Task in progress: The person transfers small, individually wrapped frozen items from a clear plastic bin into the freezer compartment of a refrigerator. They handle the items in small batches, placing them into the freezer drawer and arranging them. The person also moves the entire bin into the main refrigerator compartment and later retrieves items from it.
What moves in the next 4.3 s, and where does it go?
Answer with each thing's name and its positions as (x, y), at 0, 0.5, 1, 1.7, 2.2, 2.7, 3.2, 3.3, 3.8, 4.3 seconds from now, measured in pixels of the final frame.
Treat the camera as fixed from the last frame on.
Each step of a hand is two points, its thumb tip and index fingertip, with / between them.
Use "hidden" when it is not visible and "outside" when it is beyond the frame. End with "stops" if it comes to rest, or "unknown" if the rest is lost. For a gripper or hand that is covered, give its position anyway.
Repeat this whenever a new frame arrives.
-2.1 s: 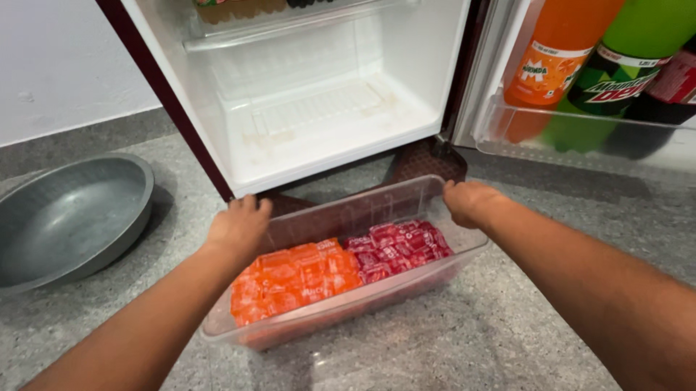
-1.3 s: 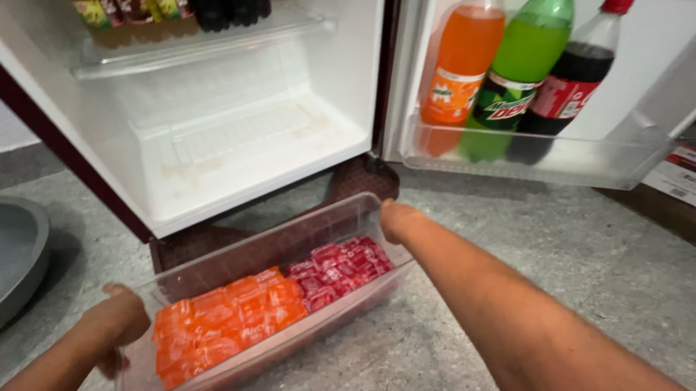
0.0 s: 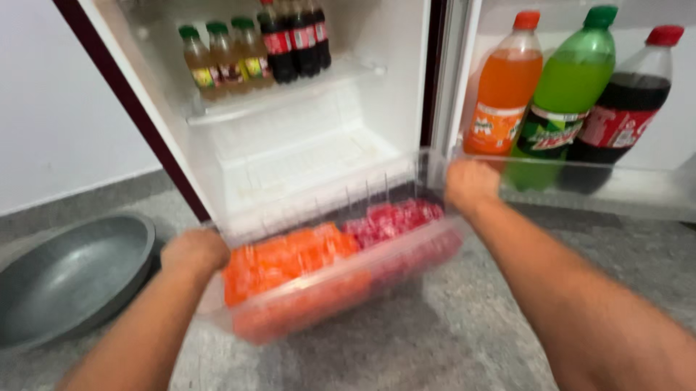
clear plastic bin of orange and red packets: (337, 248) (333, 196) (318, 175) (313, 171) (312, 171) (308, 167) (312, 162) (305, 161) (296, 159) (309, 164)
left hand: (214, 249)/(213, 247) (213, 209)/(202, 198) (200, 183)/(194, 176) (196, 161)/(183, 152) (204, 161)/(191, 153) (339, 173)/(320, 138) (315, 167)/(336, 137) (311, 161)/(331, 133) (307, 150)/(307, 141) (312, 161)/(312, 140)
right hand: (459, 185)/(460, 180) (446, 142)/(459, 136) (424, 127)/(436, 130) (413, 128)/(429, 115) (413, 121)/(421, 109) (418, 108)/(413, 104) (406, 107)/(408, 106) (392, 108)/(392, 102) (352, 151)/(340, 122) (353, 165)/(352, 141)

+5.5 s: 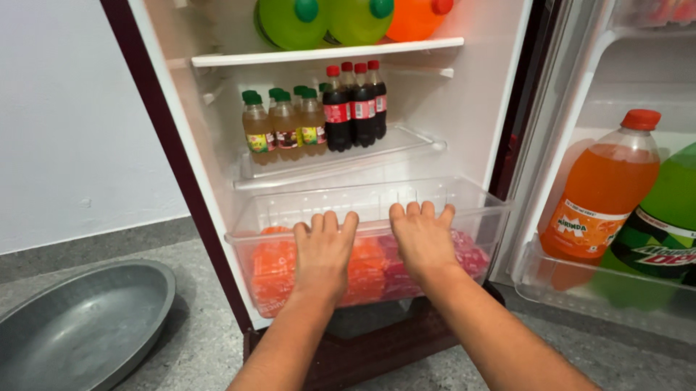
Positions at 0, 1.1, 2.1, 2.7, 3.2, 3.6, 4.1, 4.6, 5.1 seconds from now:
clear plastic bin of orange and red packets: (368, 248) (359, 224) (351, 211) (340, 214) (347, 208) stops
left hand: (334, 251)/(351, 220) (348, 239)/(355, 209) (299, 232)/(316, 189) (309, 231)/(318, 182) (308, 243)/(316, 186) (307, 273)/(322, 229) (339, 251)/(317, 236) (343, 211)/(332, 233) (330, 201)/(325, 224)
right hand: (409, 243)/(401, 219) (405, 226)/(405, 201) (377, 225)/(371, 182) (370, 224)/(368, 181) (380, 229)/(427, 203) (347, 240)/(385, 225) (368, 213)/(410, 217) (389, 185)/(383, 202) (392, 171)/(391, 190)

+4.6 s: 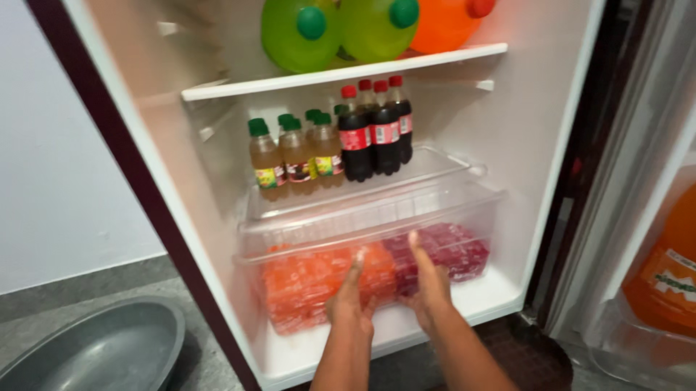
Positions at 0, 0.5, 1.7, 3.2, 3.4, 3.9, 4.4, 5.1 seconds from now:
clear plastic bin of orange and red packets: (372, 257) (370, 256) (363, 244) (359, 246) (361, 249) (364, 248) (357, 248) (354, 246)
left hand: (361, 260)/(349, 282) (345, 253)/(340, 273) (309, 238)/(317, 254) (289, 240)/(265, 274) (283, 252)/(285, 261) (277, 286)/(266, 268) (272, 294)/(255, 270) (280, 289)/(282, 282)
right hand: (416, 236)/(409, 251) (420, 221)/(418, 236) (392, 225)/(418, 235) (376, 217)/(415, 225) (382, 233)/(421, 230) (388, 257)/(415, 234) (389, 264)/(410, 233) (384, 245)/(394, 224)

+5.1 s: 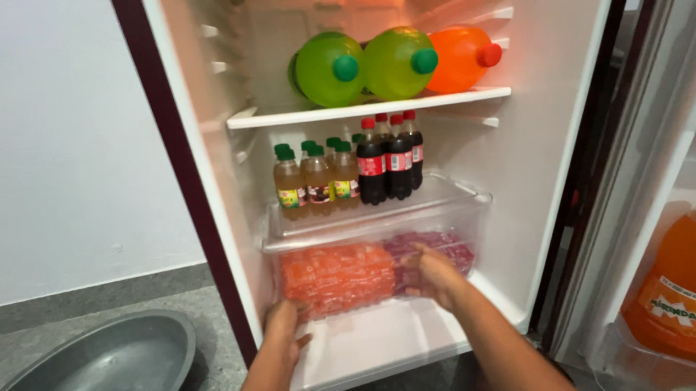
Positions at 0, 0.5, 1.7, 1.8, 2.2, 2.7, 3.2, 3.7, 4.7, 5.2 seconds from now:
clear plastic bin of orange and red packets: (374, 262) (386, 262) (384, 255) (383, 253) (388, 253) (387, 260) (392, 273) (394, 275) (395, 277) (395, 281)
left hand: (303, 301)/(302, 296) (341, 272)/(335, 266) (330, 250)/(332, 255) (333, 239)/(337, 251) (343, 233)/(345, 241) (347, 232)/(355, 250) (352, 250)/(358, 253) (352, 260)/(356, 260) (350, 261)/(360, 258) (365, 243)/(352, 254)
right hand: (404, 261)/(412, 242) (381, 240)/(420, 237) (394, 223)/(385, 231) (398, 219)/(385, 229) (403, 218)/(398, 231) (406, 221)/(405, 237) (413, 233)/(411, 241) (418, 244)/(416, 249) (419, 241)/(416, 248) (419, 231)/(434, 232)

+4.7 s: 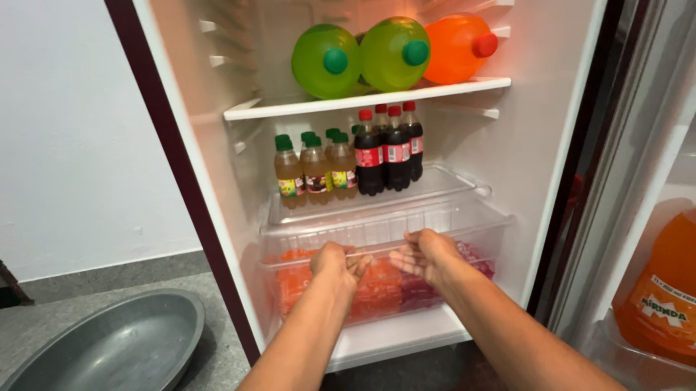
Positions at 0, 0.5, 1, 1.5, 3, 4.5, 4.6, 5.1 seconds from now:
clear plastic bin of orange and red packets: (383, 266) (379, 269) (382, 262) (376, 261) (370, 253) stops
left hand: (342, 249)/(352, 247) (351, 231)/(340, 242) (357, 269)/(347, 260) (374, 236)/(346, 268) (372, 243)/(373, 240) (379, 231)/(376, 215) (377, 228)/(373, 213) (379, 231)/(372, 224)
right hand: (409, 233)/(406, 240) (403, 222)/(419, 224) (418, 262)/(428, 239) (419, 242)/(434, 236) (410, 259)/(413, 257) (406, 235)/(409, 230) (403, 243)/(408, 229) (410, 255)/(412, 241)

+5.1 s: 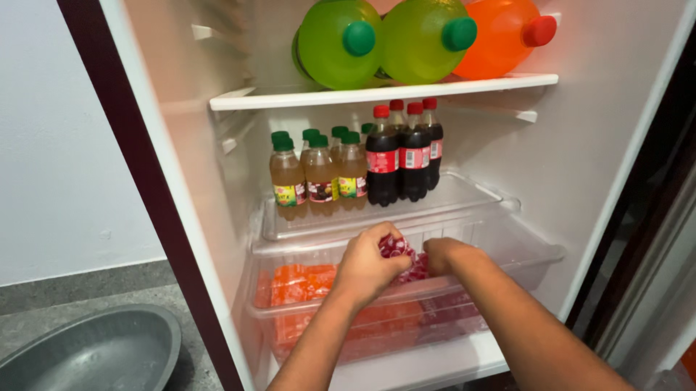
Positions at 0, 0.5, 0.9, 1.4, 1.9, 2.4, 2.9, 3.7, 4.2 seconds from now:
bunch of dark red wrapped packets: (395, 249) (392, 250) (388, 242) (384, 242) (384, 240) (380, 246) (381, 246) (363, 229) (344, 231)
left hand: (407, 261)/(397, 250) (403, 262)/(396, 251) (400, 253)/(392, 242) (398, 250)/(390, 241) (396, 249)/(388, 241) (388, 242)/(385, 237) (389, 243)/(386, 238) (373, 223)/(368, 218) (351, 221)/(343, 216)
right hand: (431, 277)/(431, 259) (428, 267)/(442, 258) (436, 279)/(447, 270) (441, 281)/(449, 270) (440, 285)/(450, 279) (425, 278)/(438, 271) (427, 284)/(419, 269) (417, 259)/(415, 258) (434, 201)/(431, 206)

